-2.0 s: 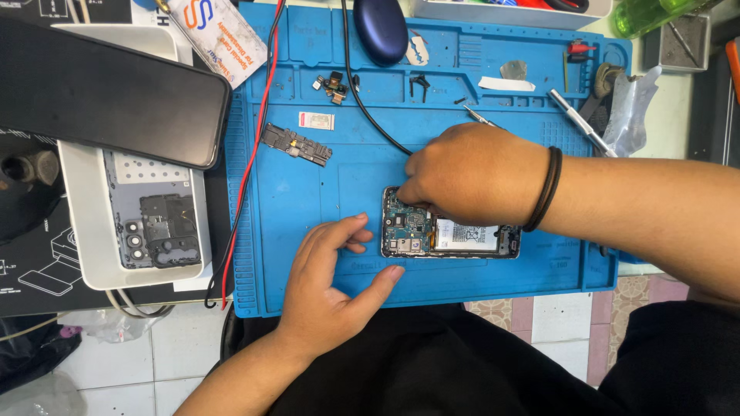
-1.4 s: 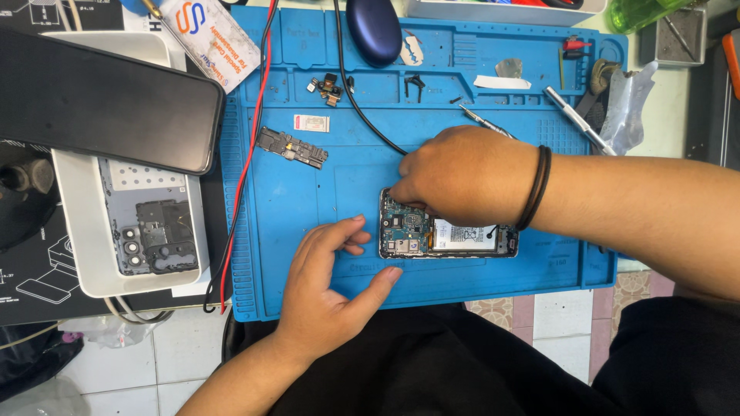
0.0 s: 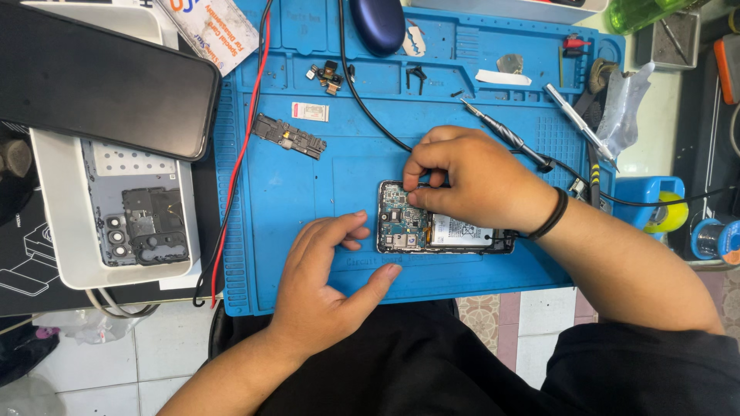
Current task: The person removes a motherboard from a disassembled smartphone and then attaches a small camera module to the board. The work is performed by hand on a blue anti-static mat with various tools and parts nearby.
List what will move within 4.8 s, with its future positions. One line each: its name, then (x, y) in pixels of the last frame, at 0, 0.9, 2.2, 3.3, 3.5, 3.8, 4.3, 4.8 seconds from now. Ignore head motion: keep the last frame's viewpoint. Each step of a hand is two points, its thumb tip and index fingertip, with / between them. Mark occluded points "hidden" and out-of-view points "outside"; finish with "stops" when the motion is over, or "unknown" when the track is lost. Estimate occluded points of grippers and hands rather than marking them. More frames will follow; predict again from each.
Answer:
left hand: (392, 273)/(362, 215) (391, 272)/(362, 215) (407, 273)/(368, 195) (403, 256)/(357, 179) (403, 256)/(357, 180) (403, 256)/(358, 181) (409, 257)/(381, 175) (415, 257)/(405, 183)
right hand: (410, 204)/(411, 188) (419, 204)/(413, 190) (421, 267)/(398, 222) (426, 263)/(390, 225) (421, 262)/(375, 225) (421, 263)/(378, 225) (513, 219)/(475, 202) (467, 250)/(465, 220)

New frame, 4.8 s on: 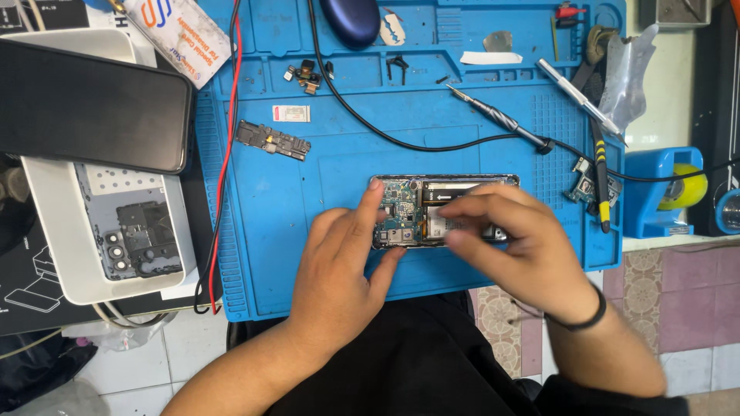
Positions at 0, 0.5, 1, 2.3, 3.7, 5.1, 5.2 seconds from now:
opened smartphone chassis with battery: (443, 211) (416, 220) (411, 218) (431, 216) (428, 219) (436, 219) (436, 219)
left hand: (399, 254)/(377, 180) (387, 256)/(341, 185) (388, 254)/(324, 179) (386, 255)/(308, 181) (389, 253)/(314, 181) (395, 254)/(326, 181) (396, 255)/(325, 182)
right hand: (450, 244)/(446, 213) (401, 259)/(386, 224) (409, 253)/(375, 224) (409, 248)/(389, 226) (411, 254)/(374, 221) (439, 245)/(414, 204) (428, 255)/(407, 213)

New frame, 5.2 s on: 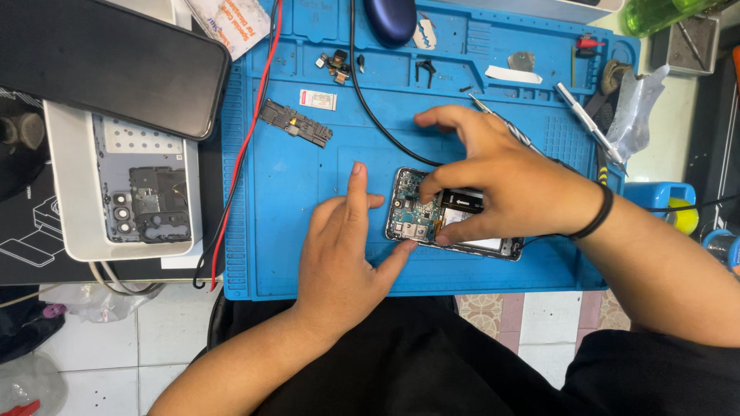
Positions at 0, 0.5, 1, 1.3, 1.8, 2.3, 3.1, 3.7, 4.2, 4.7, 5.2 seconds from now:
right hand: (443, 250)/(429, 206) (436, 245)/(424, 217) (433, 254)/(407, 209) (428, 255)/(411, 208) (426, 251)/(398, 201) (423, 251)/(399, 200) (424, 257)/(404, 204) (431, 260)/(414, 212) (429, 257)/(400, 211) (426, 251)/(393, 208) (427, 202)/(403, 193)

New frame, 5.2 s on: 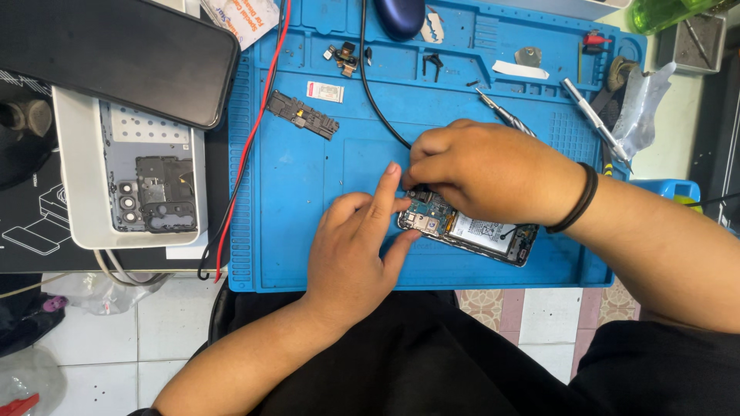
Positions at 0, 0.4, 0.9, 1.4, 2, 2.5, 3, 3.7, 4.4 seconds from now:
opened smartphone chassis with battery: (467, 221) (468, 222) (471, 211) (471, 211) (471, 211) (471, 211) (472, 207) (466, 205) (464, 202)
metal tweezers: (510, 119) (510, 119) (510, 119) (510, 119) (543, 123) (509, 238) (483, 220) (469, 217) (456, 221)
left hand: (417, 237)/(396, 164) (418, 236)/(394, 164) (431, 232)/(424, 173) outside/(532, 408) outside/(534, 415) (426, 257)/(408, 160) (419, 238)/(405, 159) (415, 238)/(401, 159) (411, 239)/(398, 161)
right hand: (435, 194)/(412, 184) (428, 198)/(414, 185) (627, 127)/(638, 118) (572, 154)/(583, 146) (560, 151)/(569, 142) (549, 263)/(537, 237) (508, 239)/(505, 219) (498, 242)/(492, 220) (501, 263)/(480, 229)

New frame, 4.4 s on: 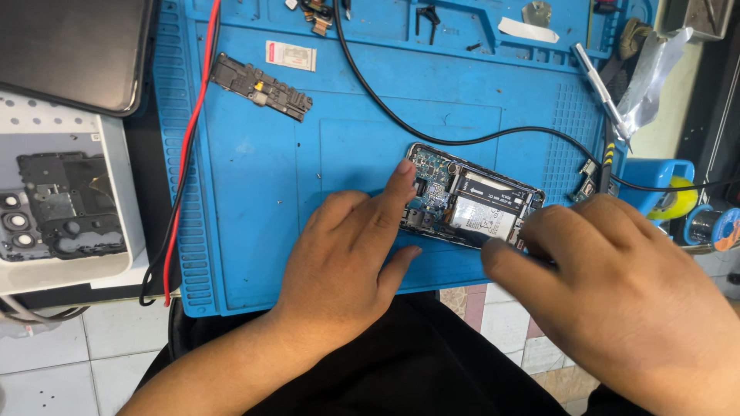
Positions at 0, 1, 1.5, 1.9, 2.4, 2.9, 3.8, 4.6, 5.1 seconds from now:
opened smartphone chassis with battery: (471, 199) (473, 200) (477, 201) (478, 201) (484, 202) stops
blue-green phone motherboard: (431, 190) (431, 190) (431, 190) (431, 190) (431, 190) (431, 190) (425, 196) (475, 212) (500, 228)
metal tweezers: (480, 240) (471, 234) (489, 234) (566, 201) (537, 236) (552, 237) (526, 115) stops
left hand: (415, 254)/(405, 162) (423, 252)/(404, 161) (428, 252)/(413, 160) (430, 249)/(415, 157) (431, 250)/(425, 167) (429, 249)/(423, 171) (392, 262)/(392, 189) (484, 308)/(422, 160) (541, 304)/(515, 192)
right hand: (529, 286)/(504, 245) (538, 278)/(500, 236) (540, 274)/(516, 240) (602, 216)/(612, 187) (543, 247)/(564, 238) (576, 245)/(596, 233) (442, 217)/(441, 204) (511, 242)/(510, 214) (574, 249)/(538, 229)

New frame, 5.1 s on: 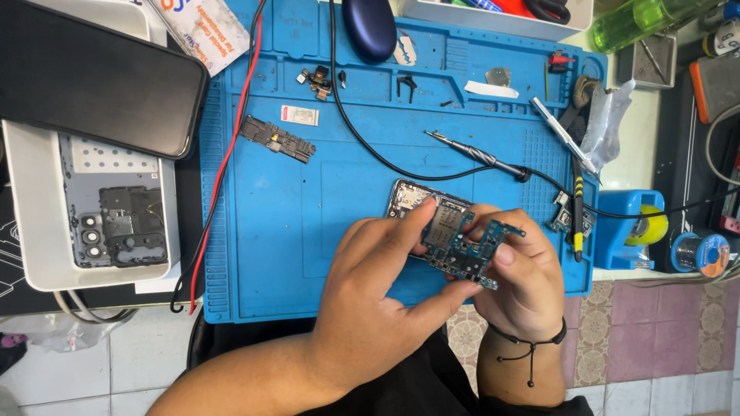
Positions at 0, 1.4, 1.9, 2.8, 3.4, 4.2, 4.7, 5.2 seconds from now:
blue-green phone motherboard: (466, 245) (456, 258) (430, 254) (418, 255) (424, 273) (410, 277) (303, 281) (308, 261)
small camera module: hidden hidden hidden hidden (445, 251) (439, 258) (398, 220) (301, 92)
left hand: (470, 288)/(432, 200) (476, 307)/(436, 208) (451, 297)/(407, 202) (400, 260)/(400, 225) (396, 296)/(412, 287) (405, 340)/(387, 305) (299, 332)/(236, 286) (301, 308)/(242, 264)
right hand: (507, 252)/(483, 239) (491, 266)/(476, 241) (465, 265)/(458, 246) (440, 264)/(457, 250) (452, 285)/(482, 271) (438, 290)/(465, 279) (401, 224)/(413, 212) (303, 104)/(305, 92)

